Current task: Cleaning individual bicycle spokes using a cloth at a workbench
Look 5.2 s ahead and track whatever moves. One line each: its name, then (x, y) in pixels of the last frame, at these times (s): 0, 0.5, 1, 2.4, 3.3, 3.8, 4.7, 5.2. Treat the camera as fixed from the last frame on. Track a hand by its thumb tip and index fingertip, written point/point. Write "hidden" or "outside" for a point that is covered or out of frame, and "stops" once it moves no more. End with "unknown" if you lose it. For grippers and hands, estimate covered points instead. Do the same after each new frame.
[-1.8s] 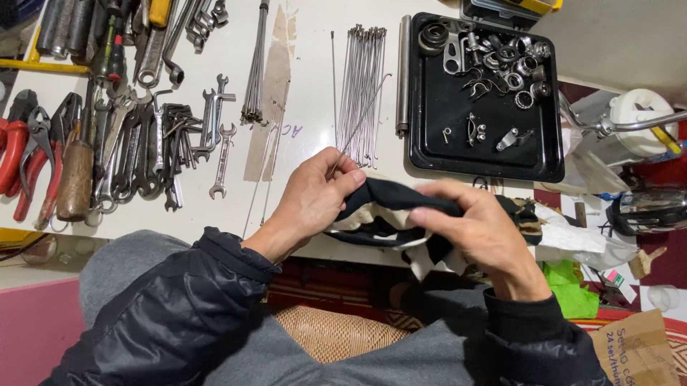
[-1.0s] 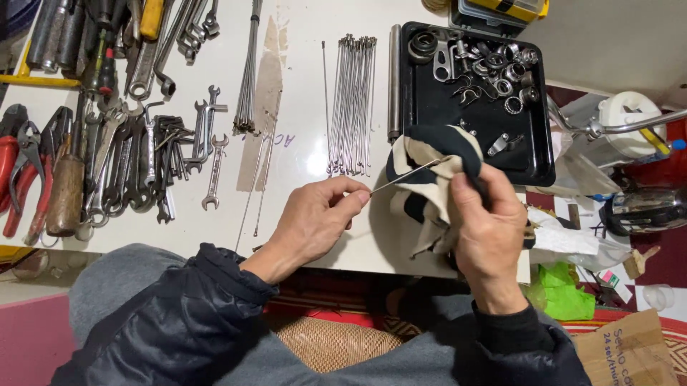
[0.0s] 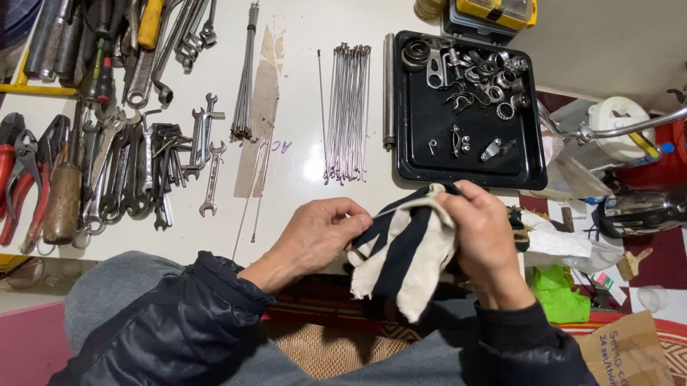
black and cream striped cloth: (408, 247) (414, 246) (416, 236) (418, 202) (423, 198) (444, 205) (405, 222) (397, 223)
single metal bicycle spoke: (378, 216) (380, 219) (379, 219) (372, 202) (359, 190) (352, 184) (367, 192) (354, 163)
left hand: (366, 218)/(371, 220) (368, 221)/(375, 225) (365, 222)/(370, 225) (366, 210)/(370, 212) (356, 197)/(355, 199) (356, 210)/(346, 220) (377, 226)/(379, 218) (369, 196)/(367, 197)
right hand: (440, 201)/(436, 199) (447, 199)/(444, 200) (438, 204)/(434, 206) (439, 183)/(443, 176) (485, 174)/(480, 171) (513, 171)/(515, 163) (457, 187)/(422, 181) (453, 210)/(439, 179)

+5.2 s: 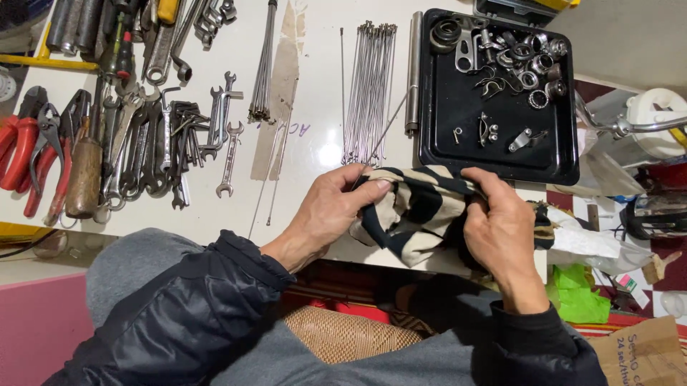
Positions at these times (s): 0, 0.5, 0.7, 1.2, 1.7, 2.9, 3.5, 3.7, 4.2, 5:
black and cream striped cloth: (416, 212) (402, 218) (403, 217) (399, 234) (446, 208) (446, 204) (498, 200) (427, 226) (485, 200) (415, 222)
single metal bicycle spoke: (376, 148) (368, 129) (369, 129) (405, 167) (396, 180) (429, 185) (472, 188) (471, 172) (465, 182) (459, 167)
left hand: (390, 183)/(387, 184) (386, 168)/(381, 177) (379, 167)/(370, 184) (407, 221)/(405, 200) (400, 213)/(379, 172) (401, 206)/(408, 220) (396, 223)/(405, 230) (396, 210)/(403, 211) (393, 218)/(395, 213) (395, 210)/(397, 204)
right hand: (476, 201)/(463, 168) (440, 242)/(434, 208) (454, 210)/(446, 205) (442, 224)/(443, 214) (496, 204)/(482, 185) (453, 180)/(449, 161) (507, 180)/(483, 168) (435, 202)/(425, 218) (507, 172)/(489, 160) (441, 193)/(427, 205)

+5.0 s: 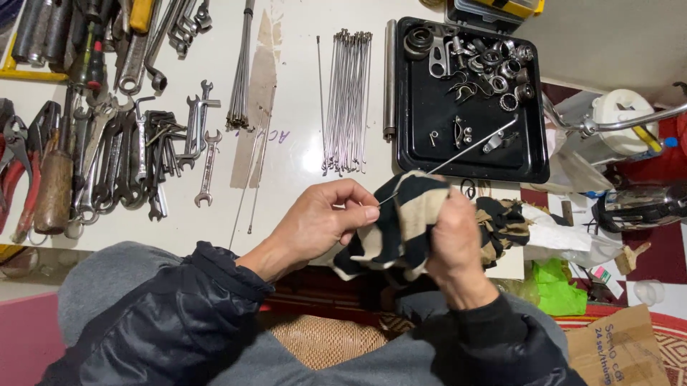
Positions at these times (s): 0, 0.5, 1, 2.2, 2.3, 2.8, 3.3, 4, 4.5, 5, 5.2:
black and cream striped cloth: (395, 225) (420, 211) (477, 195) (483, 189) (479, 191) (428, 204) (398, 224) (397, 219) (460, 192) (470, 186) (458, 193)
single metal bicycle spoke: (435, 170) (445, 167) (437, 194) (439, 188) (437, 193) (429, 171) (431, 169) (428, 167) (424, 191) (431, 186) (431, 184)
left hand: (376, 214)/(377, 208) (379, 214)/(383, 208) (380, 227)/(384, 224) (382, 226)/(388, 236) (382, 227)/(387, 231) (377, 217)/(378, 209) (372, 211)/(375, 202) (374, 214)/(369, 206) (375, 230)/(377, 234) (380, 230)/(383, 232) (376, 224)/(378, 222)
right hand: (419, 196)/(406, 208) (461, 177)/(431, 183) (503, 158)/(496, 167) (510, 159)/(510, 185) (502, 157)/(498, 164) (444, 189)/(436, 180) (411, 191)/(407, 192) (413, 194)/(406, 190) (501, 154)/(487, 137) (482, 163)/(473, 153) (499, 156)/(489, 149)

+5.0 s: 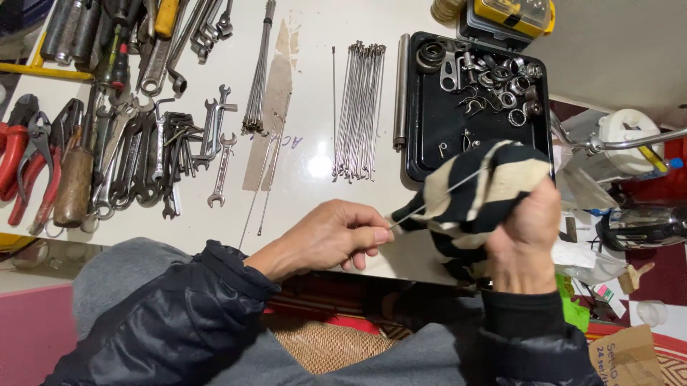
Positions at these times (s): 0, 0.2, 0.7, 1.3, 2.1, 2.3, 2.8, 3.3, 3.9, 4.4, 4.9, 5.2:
black and cream striped cloth: (478, 196) (466, 203) (481, 198) (477, 197) (455, 200) (443, 206) (461, 206) (435, 232) (447, 228) (398, 258) (441, 198) (413, 203)
single metal bicycle spoke: (440, 195) (440, 193) (436, 199) (428, 200) (404, 201) (382, 195) (377, 196) (374, 206) (378, 192) (369, 184) (432, 126) (464, 159)
left hand: (388, 236)/(391, 239) (385, 231)/(387, 229) (388, 234)/(389, 238) (383, 240)/(379, 232) (392, 211)/(398, 203) (376, 195)/(378, 195) (371, 198)/(369, 200) (372, 209)/(363, 215) (366, 195)/(363, 198) (370, 195)/(375, 172) (373, 199)/(382, 184) (386, 210)/(397, 210)
right hand: (490, 174)/(482, 164) (508, 168)/(498, 161) (511, 160)/(504, 150) (506, 162)/(501, 161) (478, 180)/(473, 166) (475, 176)/(472, 165) (476, 187)/(474, 176) (464, 204)/(457, 193) (469, 190)/(466, 204) (379, 259)/(389, 249) (443, 193)/(431, 182) (429, 195)/(422, 172)

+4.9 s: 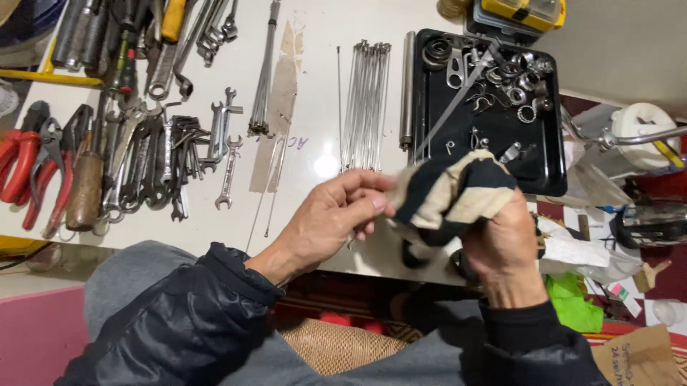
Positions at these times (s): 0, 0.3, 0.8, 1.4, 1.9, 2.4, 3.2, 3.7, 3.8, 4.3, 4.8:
black and cream striped cloth: (449, 198) (420, 204) (425, 211) (414, 221) (438, 199) (470, 181) (480, 186) (436, 204) (468, 187) (418, 218) (419, 212)
single metal bicycle spoke: (438, 125) (472, 158) (461, 167) (447, 172) (446, 179) (440, 198) (435, 212) (447, 183) (436, 211) (440, 176) (438, 179)
left hand: (379, 200)/(388, 184) (393, 211)/(404, 211) (388, 221)/(387, 211) (389, 226)/(387, 219) (390, 227)/(393, 229) (390, 237)/(398, 239) (389, 250)/(395, 251) (390, 242)/(392, 241) (391, 255)/(395, 260) (393, 235)/(393, 234) (387, 234)/(380, 226)
right hand: (450, 193)/(438, 182) (436, 195)/(429, 172) (427, 195)/(420, 183) (414, 202)/(409, 182) (436, 186)/(429, 176) (484, 163)/(480, 153) (510, 164)/(512, 146) (474, 173)/(469, 164) (498, 161)/(495, 147) (439, 190)/(438, 173) (427, 202)/(423, 180)

